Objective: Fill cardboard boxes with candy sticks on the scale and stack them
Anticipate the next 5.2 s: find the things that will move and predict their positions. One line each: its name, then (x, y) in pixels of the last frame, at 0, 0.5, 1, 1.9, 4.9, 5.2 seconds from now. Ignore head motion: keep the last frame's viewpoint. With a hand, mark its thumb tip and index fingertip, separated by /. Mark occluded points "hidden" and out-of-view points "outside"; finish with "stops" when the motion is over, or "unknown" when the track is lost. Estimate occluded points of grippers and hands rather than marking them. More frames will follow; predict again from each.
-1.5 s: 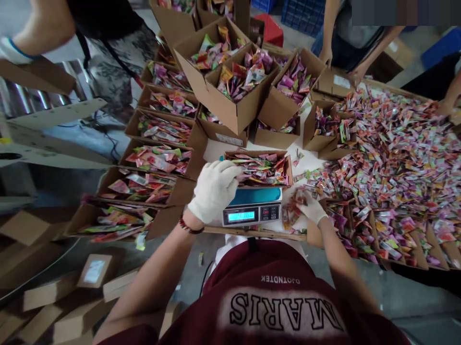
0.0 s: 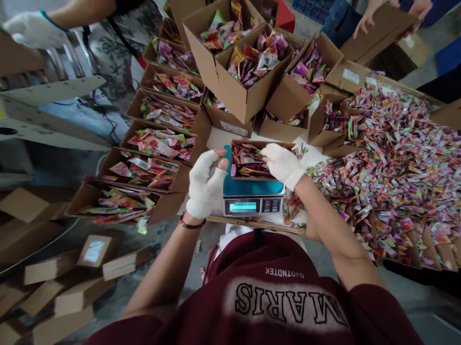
small cardboard box of candy sticks: (330, 222) (330, 222) (330, 222) (330, 222) (256, 169) (257, 174)
left hand: (227, 161)/(225, 153) (227, 162)/(227, 154) (227, 163)/(225, 155) (224, 159)/(227, 155) (209, 159)/(222, 150) (197, 167)/(212, 161)
right hand: (265, 158)/(258, 158) (296, 157)/(289, 149) (250, 170)/(247, 164) (348, 159)/(341, 161) (269, 189)/(261, 186) (308, 180)/(309, 171)

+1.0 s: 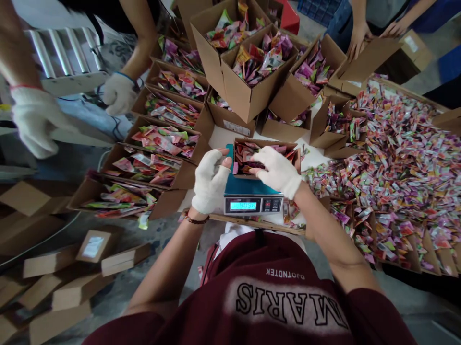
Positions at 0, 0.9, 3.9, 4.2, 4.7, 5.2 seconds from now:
small cardboard box of candy sticks: (330, 225) (330, 225) (258, 168) (258, 172) stops
bunch of pink and green candy packets: hidden hidden hidden hidden (250, 168) (317, 172)
left hand: (230, 161)/(228, 153) (226, 157)/(229, 153) (212, 156)/(224, 149) (200, 164)/(215, 159) (198, 167)/(216, 157) (207, 166)/(225, 154)
right hand: (252, 168)/(249, 163) (350, 160)/(343, 162) (270, 189)/(262, 185) (310, 179)/(310, 170) (251, 174)/(253, 163) (340, 182)/(331, 173)

